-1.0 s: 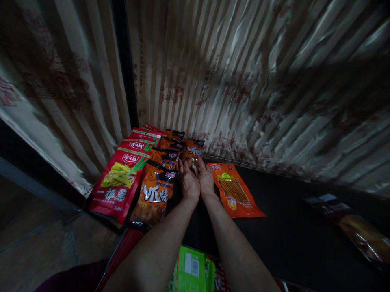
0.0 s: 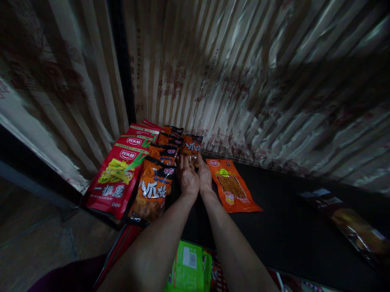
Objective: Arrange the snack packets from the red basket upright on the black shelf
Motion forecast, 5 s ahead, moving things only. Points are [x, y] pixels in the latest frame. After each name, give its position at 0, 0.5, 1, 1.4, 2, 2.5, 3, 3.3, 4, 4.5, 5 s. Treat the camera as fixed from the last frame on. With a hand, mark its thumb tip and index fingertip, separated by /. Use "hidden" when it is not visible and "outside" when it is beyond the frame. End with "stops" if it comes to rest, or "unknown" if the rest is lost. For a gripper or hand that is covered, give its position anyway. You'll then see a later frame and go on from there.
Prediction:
left hand: [190, 166]/[188, 156] [189, 168]/[188, 158] [190, 168]/[189, 158] [191, 170]/[196, 168] [191, 169]/[195, 169] [190, 169]/[194, 168] [190, 169]/[190, 161] [190, 168]/[190, 155] [191, 170]/[192, 156] [191, 168]/[190, 157] [200, 185]/[204, 175]
right hand: [194, 167]/[198, 153] [192, 168]/[196, 155] [194, 167]/[198, 157] [196, 168]/[197, 161] [196, 168]/[197, 159] [196, 170]/[195, 157] [199, 167]/[196, 159] [198, 150]/[198, 142] [192, 140]/[191, 139] [205, 153]/[203, 148] [208, 178]/[200, 173]

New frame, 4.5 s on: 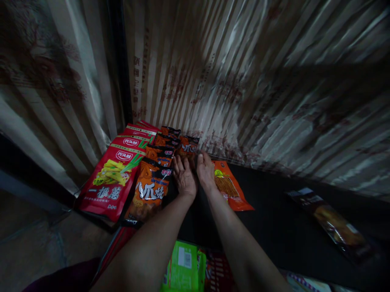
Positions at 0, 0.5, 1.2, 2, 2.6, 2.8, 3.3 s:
orange and black snack packet: [149, 192] [149, 192] [151, 189] [152, 182] [153, 182] [153, 181] [153, 186]
left hand: [187, 169]/[187, 158] [196, 185]/[200, 176] [146, 195]/[137, 175] [148, 187]/[138, 170] [148, 187]/[139, 168] stops
right hand: [201, 154]/[199, 150] [204, 179]/[197, 174] [169, 188]/[174, 177] [157, 185]/[165, 177] [156, 186]/[164, 178] [160, 184]/[168, 175] [167, 166]/[168, 159]

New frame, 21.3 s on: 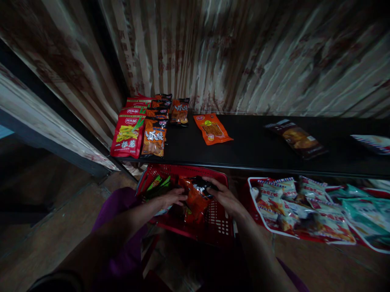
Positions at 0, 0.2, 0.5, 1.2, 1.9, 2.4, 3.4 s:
right hand: [207, 188]/[203, 178] [207, 186]/[202, 176] [206, 179]/[202, 171] [201, 177]/[203, 174] [203, 170]/[207, 170] [198, 174]/[202, 172] [220, 178]/[219, 177]

